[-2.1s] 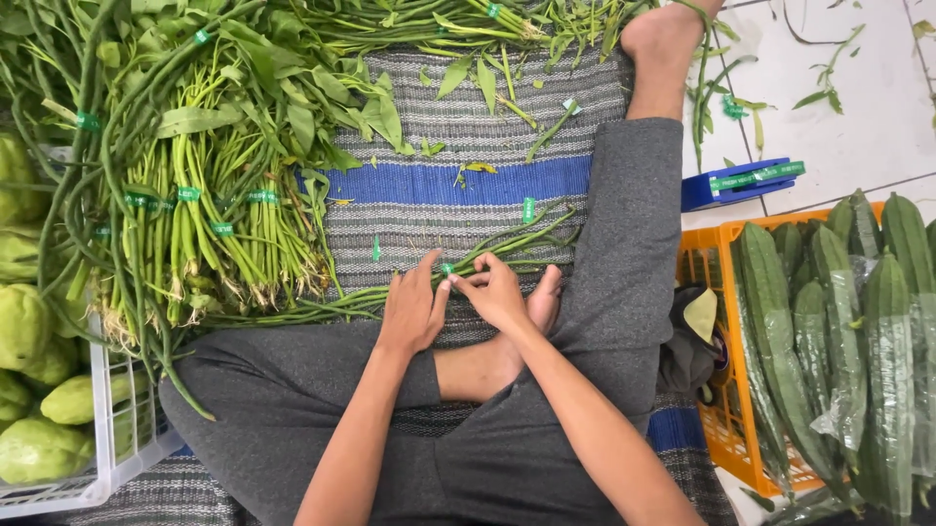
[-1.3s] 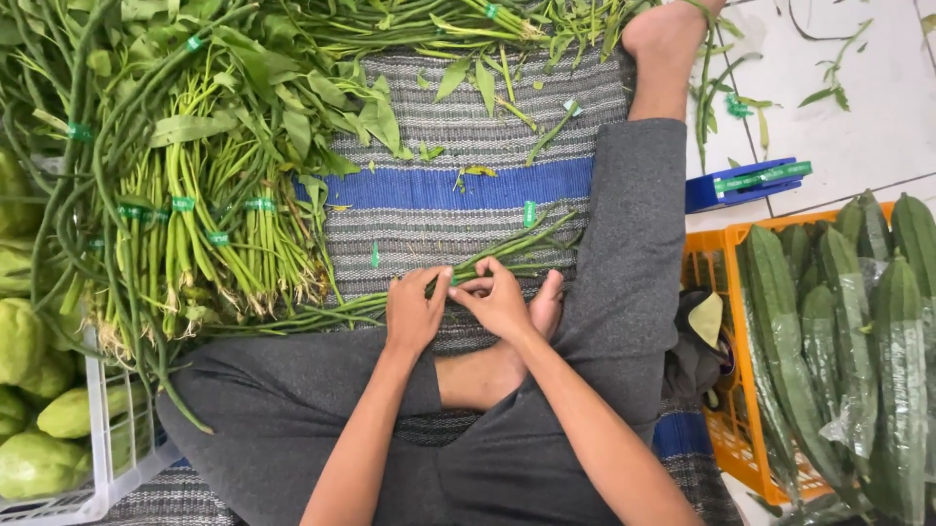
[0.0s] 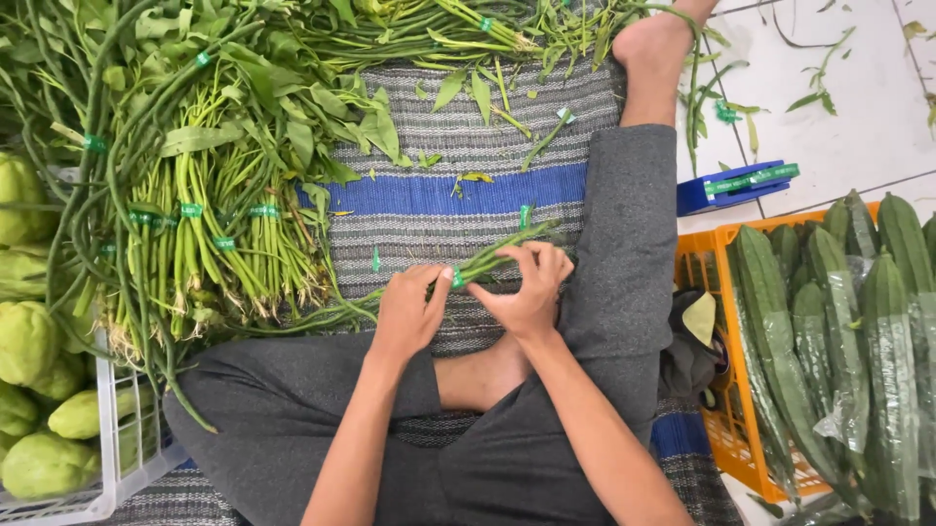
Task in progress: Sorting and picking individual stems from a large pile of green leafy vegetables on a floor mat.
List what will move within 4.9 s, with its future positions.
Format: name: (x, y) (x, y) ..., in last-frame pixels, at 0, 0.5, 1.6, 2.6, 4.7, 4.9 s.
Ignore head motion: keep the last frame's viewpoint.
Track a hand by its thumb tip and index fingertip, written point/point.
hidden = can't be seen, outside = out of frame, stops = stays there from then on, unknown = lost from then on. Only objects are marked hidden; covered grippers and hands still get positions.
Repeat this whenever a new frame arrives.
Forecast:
bundle of long beans: (373, 302) (366, 300) hidden (106, 185) stops
left hand: (446, 268)/(455, 286) (452, 312)/(451, 279) unknown
right hand: (462, 280)/(496, 256) (461, 291)/(462, 277) (458, 295)/(508, 221) (470, 294)/(472, 289) (472, 338)/(477, 310) (471, 347)/(475, 318)

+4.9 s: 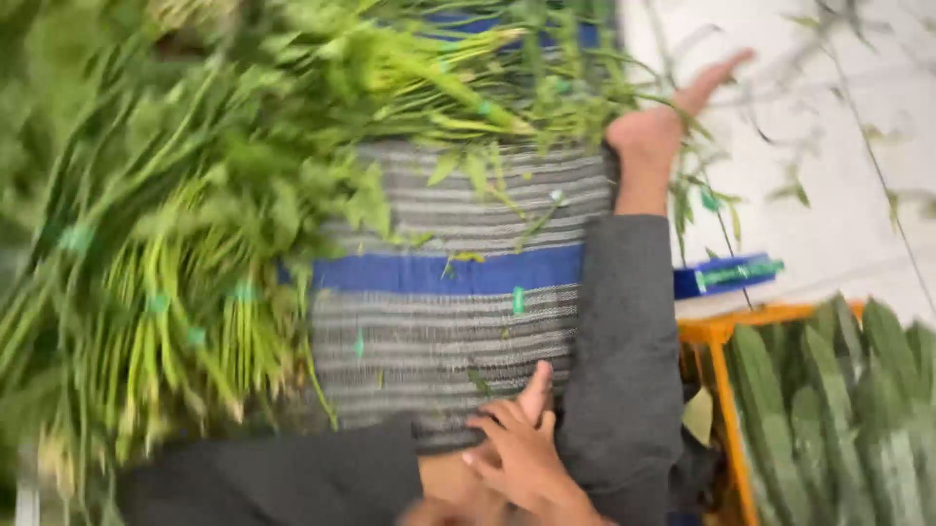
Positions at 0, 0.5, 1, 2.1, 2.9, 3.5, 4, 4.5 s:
taped water spinach bunch: (424, 73) (403, 69) (407, 68) (373, 383) (376, 390) (365, 401) (371, 408) (362, 409)
left hand: (467, 472)/(466, 476) (392, 464)/(365, 445) (404, 459)/(383, 449) (301, 372)/(274, 360) (474, 362)/(470, 349) (452, 372)/(449, 360) (455, 378)/(452, 364) (446, 376)/(448, 356)
right hand: (471, 460)/(472, 423) (481, 137)/(479, 110) (493, 150)/(493, 152) (488, 363)/(484, 351) (485, 366)/(479, 356) (522, 305)/(524, 289) (516, 308)/(531, 299) (523, 298)/(525, 295)

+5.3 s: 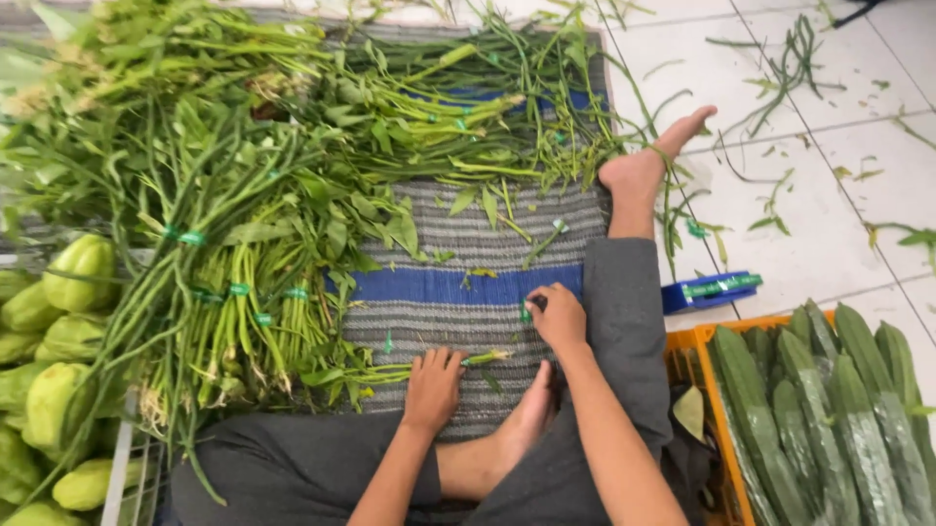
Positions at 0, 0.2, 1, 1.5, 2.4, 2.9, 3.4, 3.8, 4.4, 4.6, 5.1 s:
piece of green tape: (526, 311) (526, 311) (526, 311) (526, 311) (524, 312) (526, 311) (460, 361) (472, 369) (479, 366) (478, 365) (483, 360)
right hand: (530, 306)/(530, 302) (533, 308)/(533, 305) (529, 313)/(530, 275) (527, 311)/(523, 298) (528, 302)/(529, 303) (531, 312)/(534, 295) (484, 367)/(486, 336) (488, 373)/(524, 312) (482, 373)/(491, 344) (480, 370)/(492, 352) (478, 371)/(489, 360)

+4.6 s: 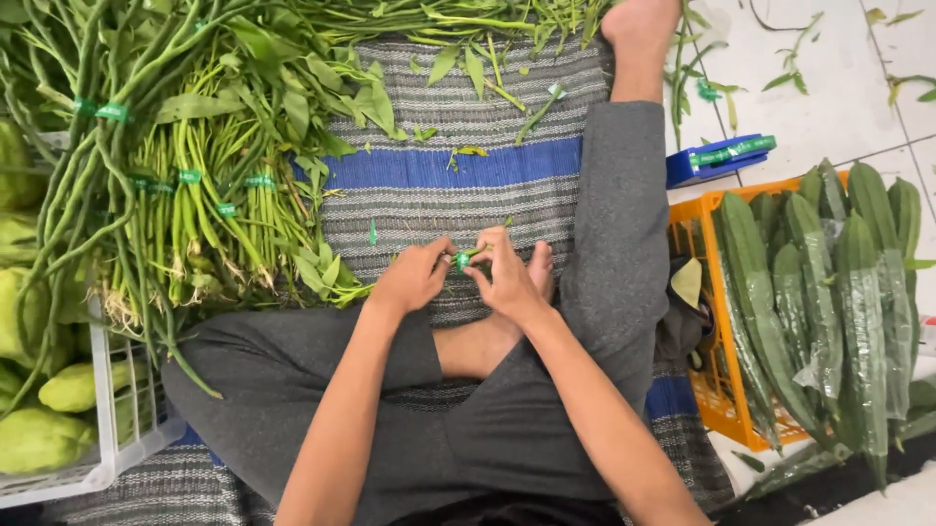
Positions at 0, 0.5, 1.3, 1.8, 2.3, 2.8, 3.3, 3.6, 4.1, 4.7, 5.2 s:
taped water spinach bunch: (377, 288) (378, 286) (378, 292) (386, 298) (386, 296) (387, 287) (392, 300) (409, 310) (413, 307) (366, 260) (44, 123)
piece of green tape: (462, 260) (466, 256) (462, 261) (461, 252) (456, 248) (461, 262) (464, 271) (467, 298) (470, 284) (396, 238) (43, 24)
left hand: (446, 257)/(450, 261) (458, 260)/(450, 264) (463, 261)/(448, 268) (458, 249)/(458, 257) (453, 235)/(454, 245) (455, 254)/(451, 266) (460, 264)/(460, 267) (472, 269)/(475, 288) (462, 259)/(474, 277) (392, 251)/(398, 234) (79, 106)/outside
right hand: (467, 266)/(479, 246) (464, 266)/(475, 255) (468, 265)/(487, 243) (460, 259)/(488, 233) (463, 255)/(493, 221) (468, 260)/(499, 233) (469, 277)/(474, 268) (473, 278)/(478, 268) (459, 300)/(456, 273) (487, 235)/(474, 236) (453, 274)/(449, 262)

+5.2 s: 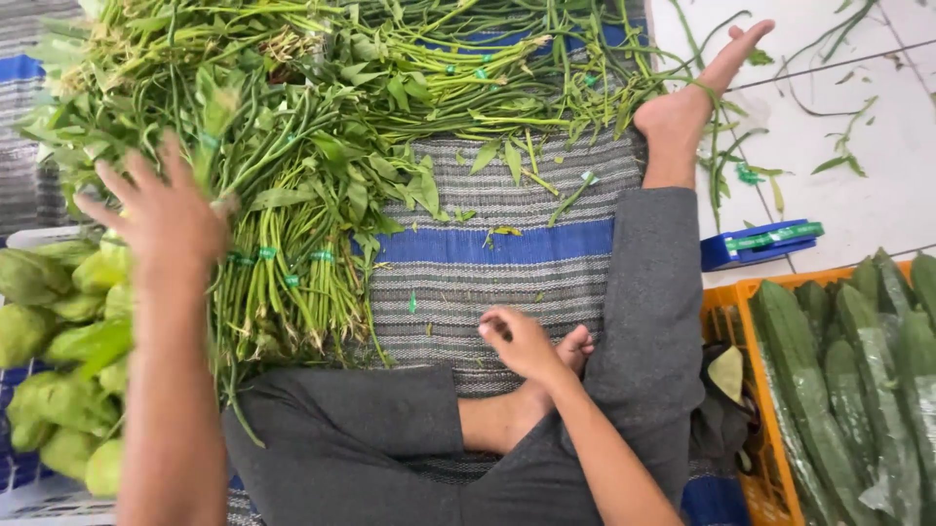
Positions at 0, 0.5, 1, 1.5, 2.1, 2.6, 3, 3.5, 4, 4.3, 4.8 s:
taped water spinach bunch: (197, 205) (271, 236) stops
piece of green tape: (209, 142) (271, 163) stops
thin water spinach bunch: hidden hidden hidden hidden (462, 85) (468, 73) (458, 76) (437, 72) (472, 19) (469, 111) (470, 51)
left hand: (220, 195)/(174, 143) (486, 373)/(471, 325) (494, 382)/(468, 318) (495, 347)/(480, 295) (489, 341)/(479, 295) stops
right hand: (486, 332)/(484, 321) (491, 352)/(487, 333) (494, 345)/(488, 328) (512, 125)/(506, 120) (499, 84)/(494, 81) (546, 57)/(536, 46) (483, 100)/(481, 75) (484, 64)/(485, 59) (505, 41)/(505, 33) (511, 96)/(498, 88) (501, 24)/(491, 28)

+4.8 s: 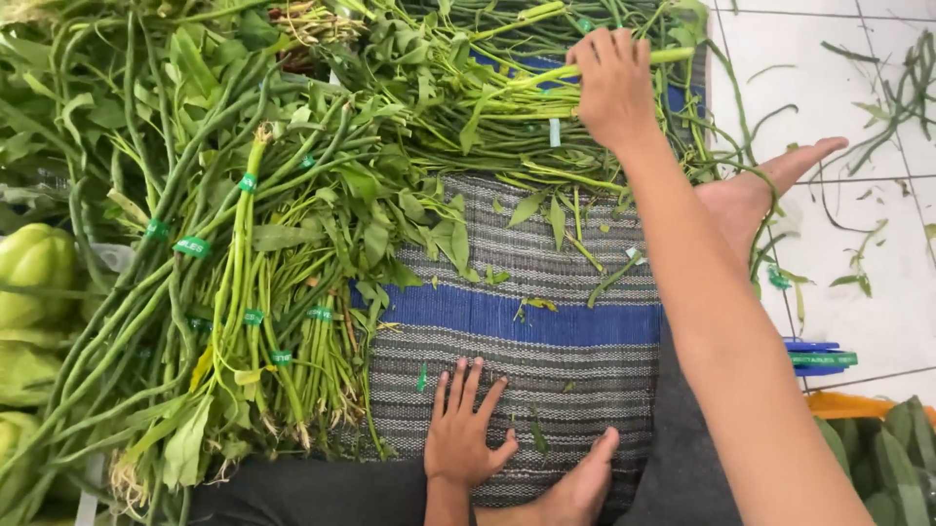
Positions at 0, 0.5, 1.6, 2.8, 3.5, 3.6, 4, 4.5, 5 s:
thin water spinach bunch: (541, 79) hidden (503, 53) (484, 368) (476, 383) stops
leafy water spinach stems: hidden hidden hidden (501, 91) (501, 91) (501, 91) (501, 91) (511, 76) outside
left hand: (508, 432)/(501, 376) (510, 432)/(505, 376) (511, 433)/(503, 377) (492, 417)/(481, 398) (493, 414)/(455, 396) (489, 413)/(449, 400) (488, 413)/(449, 402) (489, 411)/(452, 399) (492, 409)/(455, 396)
right hand: (594, 60)/(575, 58) (633, 33)/(623, 24) (557, 40)/(544, 27) (548, 415)/(535, 365) (549, 327)/(545, 299) (559, 257)/(553, 243) (535, 127)/(531, 105) (579, 77)/(569, 68) (668, 48)/(661, 30)

